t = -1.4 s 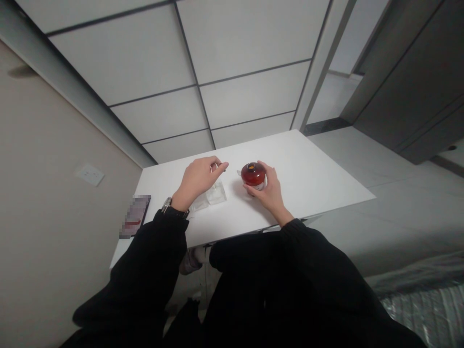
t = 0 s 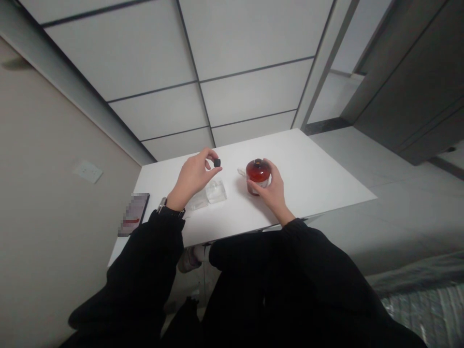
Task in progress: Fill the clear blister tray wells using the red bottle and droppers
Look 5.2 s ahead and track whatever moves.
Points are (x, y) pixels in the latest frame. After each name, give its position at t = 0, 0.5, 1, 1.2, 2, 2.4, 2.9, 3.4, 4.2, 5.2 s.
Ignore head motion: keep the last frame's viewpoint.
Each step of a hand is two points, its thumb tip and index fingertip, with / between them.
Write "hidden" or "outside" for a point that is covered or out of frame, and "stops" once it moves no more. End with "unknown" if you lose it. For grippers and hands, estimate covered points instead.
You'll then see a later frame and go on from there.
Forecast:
red glass bottle: (258, 176) (257, 177) (257, 177) (256, 177) (252, 180) (253, 180) (253, 179) (253, 180) (234, 191) (229, 191)
small black bottle cap: (217, 162) (220, 179) (224, 211) (224, 210) (225, 217) stops
clear square container: (215, 191) (215, 191) (215, 191) (215, 191) (215, 191) (215, 191) (218, 185) (218, 182) (215, 186) (215, 186)
left hand: (219, 170)/(217, 160) (222, 186)/(222, 177) (223, 216)/(225, 210) (223, 215)/(224, 208) (222, 214)/(221, 201) (213, 196)/(211, 175) (216, 190)/(214, 171) (215, 185)/(210, 165) (199, 205)/(189, 188) (201, 207)/(189, 187)
right hand: (247, 181)/(262, 160) (247, 182)/(261, 161) (246, 183)/(260, 161) (245, 183)/(260, 161) (243, 186)/(254, 165) (243, 186)/(254, 165) (243, 186)/(254, 165) (243, 187)/(254, 165) (227, 203)/(234, 176) (223, 204)/(233, 175)

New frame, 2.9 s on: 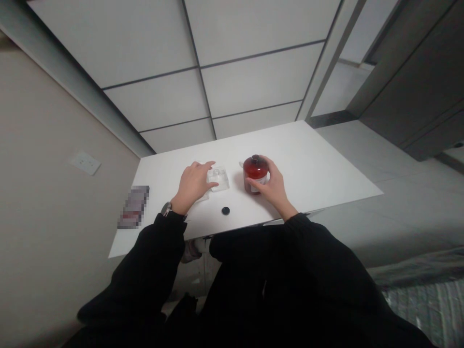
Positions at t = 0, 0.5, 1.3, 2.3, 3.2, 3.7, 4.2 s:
red glass bottle: (255, 172) (255, 173) (236, 184) (230, 184) stops
left hand: (216, 184)/(215, 164) (216, 178)/(211, 157) (199, 199)/(189, 181) (202, 200)/(189, 180) (201, 200)/(190, 182) (201, 200)/(190, 182) (144, 193)/(150, 186)
right hand: (245, 180)/(257, 157) (245, 181)/(257, 158) (228, 197)/(235, 169) (224, 197)/(235, 168) (224, 197)/(234, 169) (223, 197)/(232, 170) (237, 190)/(239, 170)

